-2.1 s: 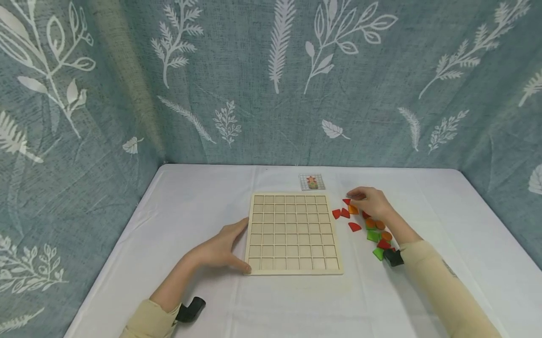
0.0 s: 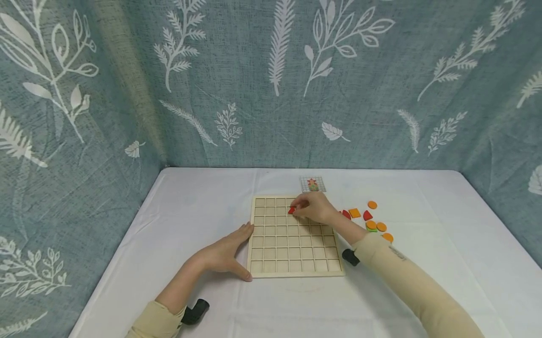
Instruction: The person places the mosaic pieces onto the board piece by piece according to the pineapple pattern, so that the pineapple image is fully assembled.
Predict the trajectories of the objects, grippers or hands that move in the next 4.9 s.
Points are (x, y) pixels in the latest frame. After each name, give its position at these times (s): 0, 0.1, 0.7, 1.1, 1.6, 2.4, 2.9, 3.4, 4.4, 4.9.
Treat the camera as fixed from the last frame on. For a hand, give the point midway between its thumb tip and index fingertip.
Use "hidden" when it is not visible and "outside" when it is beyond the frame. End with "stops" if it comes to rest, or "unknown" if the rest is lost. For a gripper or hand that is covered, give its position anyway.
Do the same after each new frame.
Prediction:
right hand: (281, 209) (280, 210) (281, 207) (282, 206) (295, 203) (353, 205) (354, 214) (349, 213) (333, 215) (332, 215)

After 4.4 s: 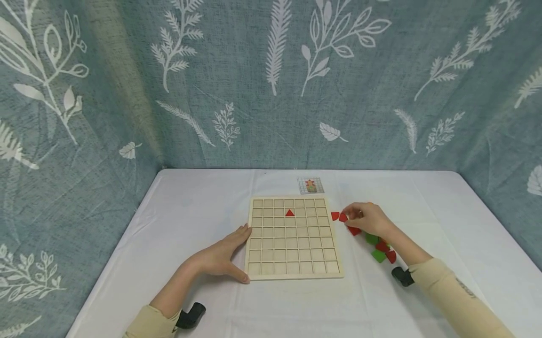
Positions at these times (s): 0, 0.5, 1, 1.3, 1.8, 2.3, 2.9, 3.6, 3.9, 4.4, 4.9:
red quarter-circle tile: (343, 217) (342, 217) (344, 217) (344, 218) (342, 217) (341, 216) (345, 217) (347, 217) (347, 217) (334, 212) (308, 213)
right hand: (331, 216) (329, 215) (330, 216) (332, 217) (329, 217) (328, 216) (331, 216) (333, 219) (333, 220) (320, 214) (295, 215)

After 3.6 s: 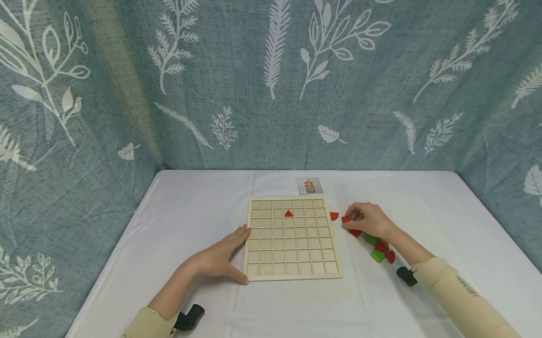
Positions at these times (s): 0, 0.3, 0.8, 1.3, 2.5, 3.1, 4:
red quarter-circle tile: (346, 219) (346, 219) (333, 214) (307, 215) (300, 220) stops
right hand: (332, 221) (332, 222) (318, 216) (294, 217) (288, 220) (296, 215) (343, 210)

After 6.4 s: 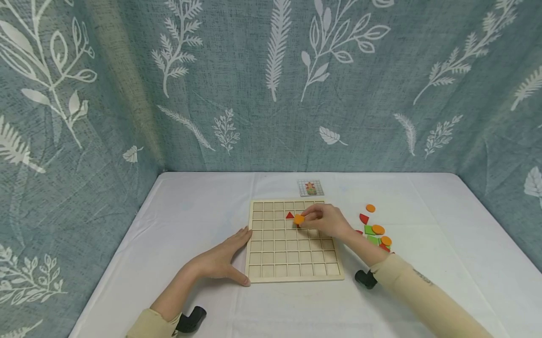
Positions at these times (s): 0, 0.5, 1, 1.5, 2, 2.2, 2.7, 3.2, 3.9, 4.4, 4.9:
red quarter-circle tile: (335, 218) (335, 218) (335, 218) (335, 218) (335, 218) (337, 219) (339, 225) (339, 221) (308, 220) (285, 224) (280, 224)
right hand: (290, 219) (283, 222) (281, 222) (305, 215) (325, 217) (325, 219) (327, 224) (328, 221) (299, 220) (276, 224) (270, 223)

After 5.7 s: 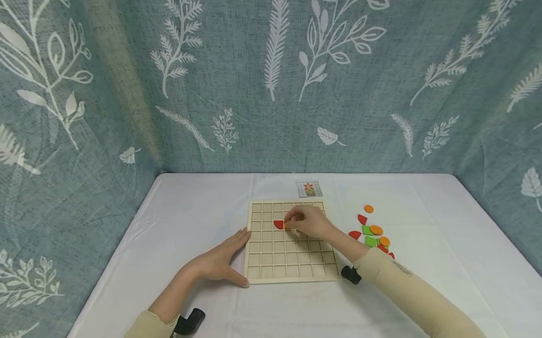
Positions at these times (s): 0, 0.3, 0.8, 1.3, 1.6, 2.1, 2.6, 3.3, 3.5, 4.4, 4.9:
orange round tile: (368, 208) (368, 208) (368, 208) (368, 208) (368, 208) (368, 208) (368, 210) (334, 213) (324, 216) (290, 233) (290, 234)
right hand: (275, 221) (293, 220) (332, 224) (342, 234) (342, 229) (356, 209) (354, 210) (321, 213) (310, 216) (279, 232) (282, 232)

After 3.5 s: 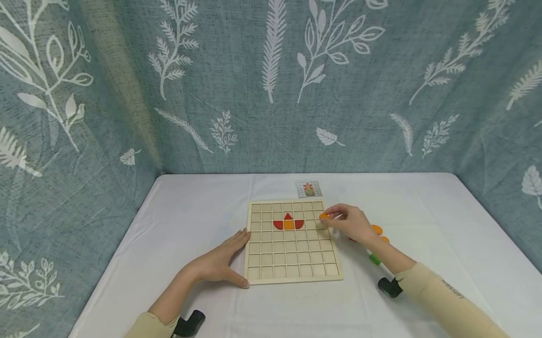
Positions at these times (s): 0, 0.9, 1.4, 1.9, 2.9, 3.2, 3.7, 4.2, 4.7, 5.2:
orange round tile: (324, 217) (290, 235) stops
red quarter-circle tile: (356, 238) (356, 238) (356, 238) (354, 237) (350, 235) (349, 235) (349, 235) (329, 232) (304, 233) (300, 235)
right hand: (310, 217) (279, 233) (282, 234) (314, 223) (337, 234) (337, 235) (335, 233) (316, 233) (291, 233) (288, 232)

